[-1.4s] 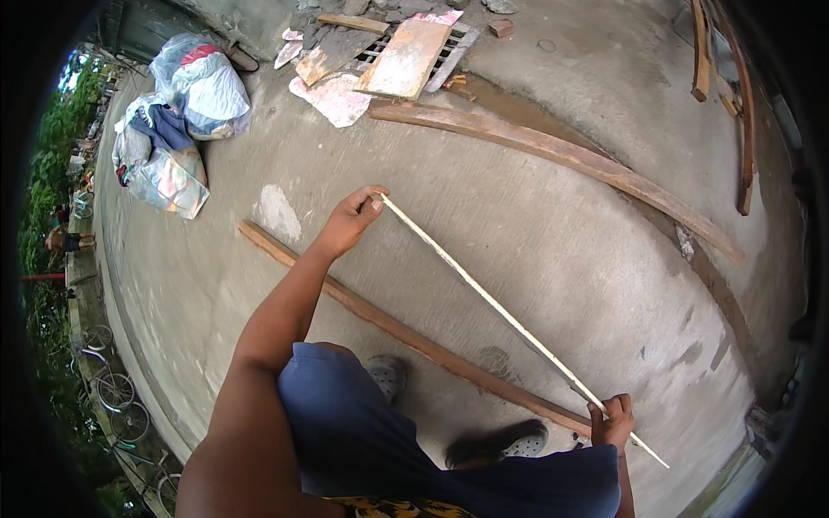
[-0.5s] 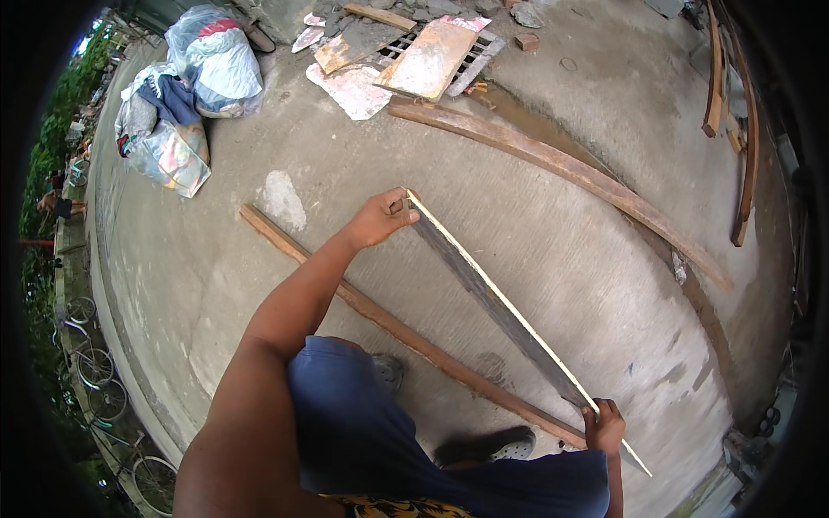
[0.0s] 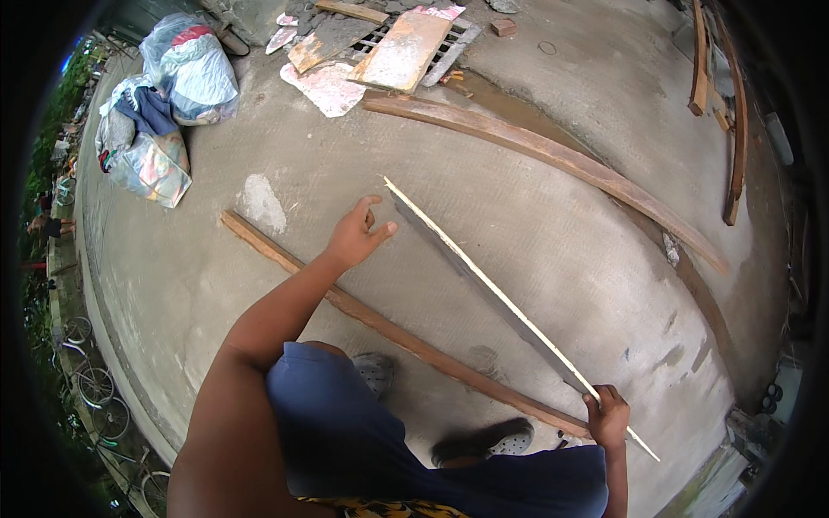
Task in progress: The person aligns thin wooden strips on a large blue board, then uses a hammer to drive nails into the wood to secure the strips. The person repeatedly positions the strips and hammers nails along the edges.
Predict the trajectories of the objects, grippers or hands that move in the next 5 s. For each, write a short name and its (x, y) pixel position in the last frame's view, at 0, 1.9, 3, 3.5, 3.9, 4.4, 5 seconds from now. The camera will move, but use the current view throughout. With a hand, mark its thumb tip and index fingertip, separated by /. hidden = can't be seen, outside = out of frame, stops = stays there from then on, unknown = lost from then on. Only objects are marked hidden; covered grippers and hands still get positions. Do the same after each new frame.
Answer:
blue-gray plywood board: (499, 304) hidden (414, 399) (402, 401) (395, 392) (409, 393) (400, 382)
reddish wooden strip with a dark end: (391, 333) (502, 338) (488, 322) (469, 287) (463, 284) (482, 292) (457, 281)
right hand: (587, 399)/(594, 392) (563, 366)/(576, 353) (588, 351)/(602, 334) (594, 371)/(609, 353) stops

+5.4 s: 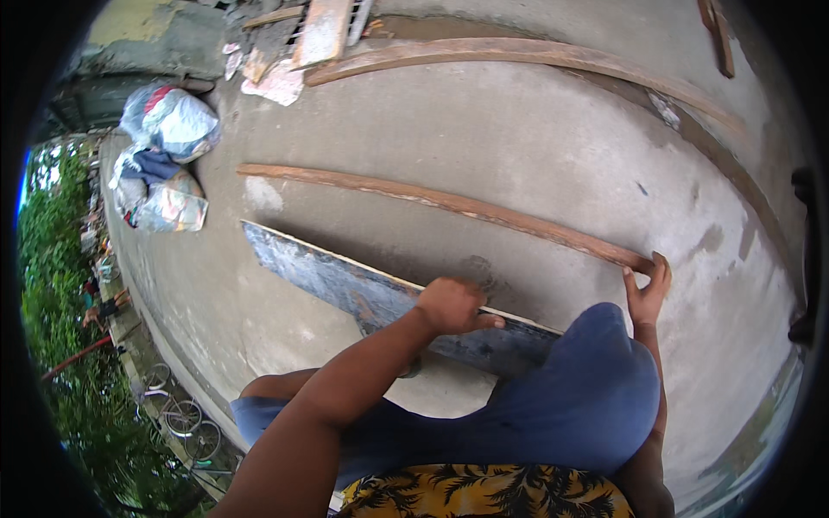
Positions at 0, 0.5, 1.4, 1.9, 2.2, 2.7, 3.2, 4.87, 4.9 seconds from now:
blue-gray plywood board: (402, 308) (512, 299) (544, 275) (459, 266) (444, 261) (463, 253) stops
reddish wooden strip with a dark end: (447, 201) (253, 188) stops
pale brown wooden strip: (538, 51) (538, 51) (538, 51) (538, 51) (538, 51) (538, 51) (538, 51) (450, 316) (451, 318)
left hand: (499, 325)/(468, 309) (542, 280)/(500, 273) (529, 224)/(527, 209) (337, 273)/(349, 289) (340, 262)/(345, 281) (346, 251)/(331, 257) (434, 128)/(413, 104) (340, 312)/(342, 284) (341, 312)/(343, 284)
right hand: (629, 270)/(654, 253) (630, 313)/(639, 314) (654, 281)/(662, 275) (662, 288)/(670, 281) (660, 286)/(668, 280) (659, 288)/(669, 282) (648, 156)/(670, 153) (643, 351)/(637, 331) (640, 351)/(635, 334)

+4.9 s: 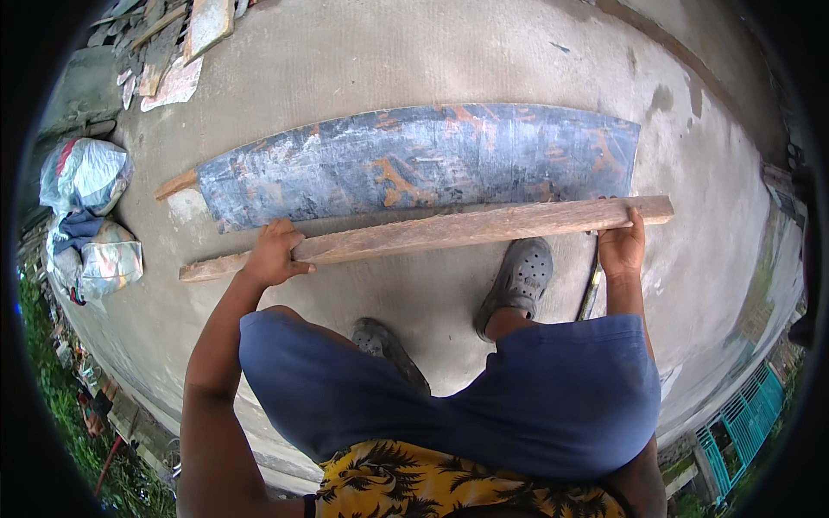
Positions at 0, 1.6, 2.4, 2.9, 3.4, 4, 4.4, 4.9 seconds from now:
blue-gray plywood board: (412, 157) (439, 161) (400, 31) (411, 30) stops
reddish wooden strip with a dark end: (176, 185) (176, 185) (176, 185) (176, 185) (176, 185) (176, 185) (374, 130) (333, 162)
pale brown wooden strip: (427, 232) (424, 233) (424, 233) (450, 227) (443, 169) (399, 99) (375, 98) (357, 145)
left hand: (308, 274)/(300, 243) (253, 186)/(235, 207) (345, 198)/(315, 172) (357, 263)/(358, 223) (345, 200)/(345, 171) (372, 154)/(353, 105) (367, 137)/(344, 91) (259, 159)/(251, 179)
right hand: (634, 209)/(621, 197) (629, 173)/(644, 179) (620, 20)/(640, 26) (521, 226)/(522, 197) (554, 175)/(561, 140) (535, 164)/(556, 109) (551, 161)/(556, 109) (543, 231)/(552, 186)

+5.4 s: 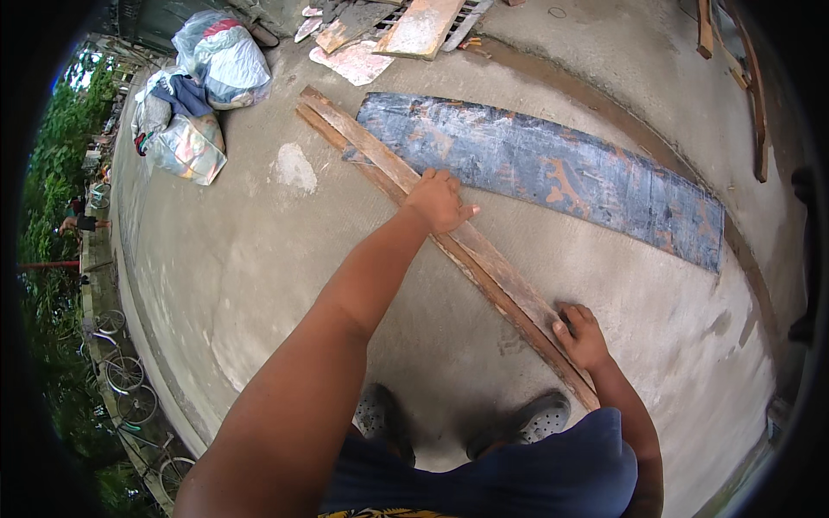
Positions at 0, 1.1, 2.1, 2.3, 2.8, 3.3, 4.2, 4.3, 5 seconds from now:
blue-gray plywood board: (563, 168) (527, 214) (599, 289) stops
reddish wooden strip with a dark end: (456, 254) (456, 254) (456, 254) (456, 254) (456, 254) (482, 402) (471, 387) (471, 385) (486, 389)
pale brown wooden strip: (469, 240) (465, 262) hidden hidden (508, 322) (500, 350) (492, 345) (492, 344) (504, 353)
left hand: (474, 207)/(452, 198) (484, 234)/(456, 237) (432, 163)/(423, 136) (430, 164)/(422, 143) (406, 246)/(407, 214) (436, 359)/(466, 322) (441, 359)/(465, 327) (439, 359)/(464, 326) (437, 355)/(462, 320)
right hand: (555, 325)/(570, 300) (580, 195)/(601, 203) (682, 402)/(703, 379) (665, 422)/(683, 404) (588, 471)/(608, 462) (540, 460)/(580, 441) (543, 445)/(577, 420) stops

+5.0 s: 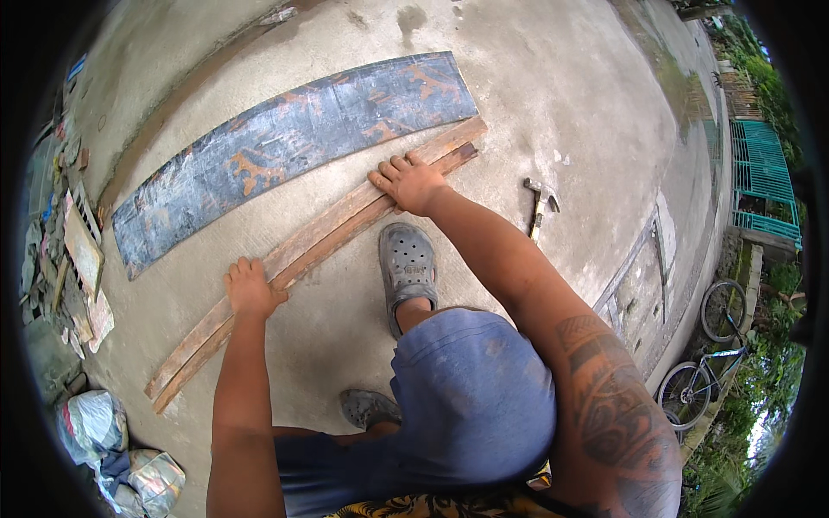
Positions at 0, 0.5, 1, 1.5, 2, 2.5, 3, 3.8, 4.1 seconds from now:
pale brown wooden strip: (308, 236) (308, 235) (310, 246) (306, 234) (289, 201) (286, 201) (289, 207) (287, 209) (311, 191)
left hand: (283, 297)/(256, 267) (269, 284)/(236, 258) (263, 306)/(241, 279) (241, 296)/(225, 276) (214, 275)/(197, 258) (213, 274)/(196, 256) (221, 272)/(203, 253) (238, 260)/(232, 274) (261, 243)/(231, 227)
right hand: (396, 205)/(371, 173) (389, 196)/(378, 152) (462, 130)/(488, 122) (458, 126)/(486, 121) (429, 109)/(459, 100) (434, 80)/(465, 71) (445, 43)/(471, 52) (451, 69)/(456, 68) (467, 55)/(466, 52)

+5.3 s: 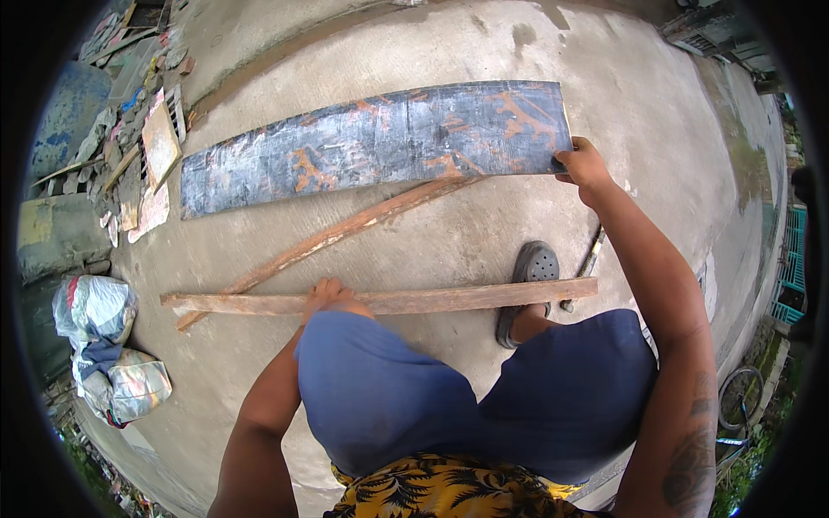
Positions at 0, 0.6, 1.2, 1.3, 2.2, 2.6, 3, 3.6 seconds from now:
blue-gray plywood board: (376, 140) (366, 148) (366, 148) (366, 148) (366, 148) (373, 146) (396, 145) (398, 238)
pale brown wooden strip: (382, 303) (376, 320) (404, 298) (402, 295) (412, 288) (388, 292) stops
left hand: (353, 313)/(347, 300) (292, 332)/(290, 303) (299, 351)/(290, 330) (299, 348)/(289, 328) (320, 342)/(304, 319) (272, 254)/(299, 256) (243, 217)/(254, 228) (316, 319)/(323, 329)
right hand: (555, 151)/(558, 144) (553, 326)/(547, 285) (517, 263)/(505, 242) (511, 263)/(498, 243) (536, 213)/(541, 199) (557, 159)/(555, 162) (621, 201)/(612, 188) (556, 177)/(571, 197)

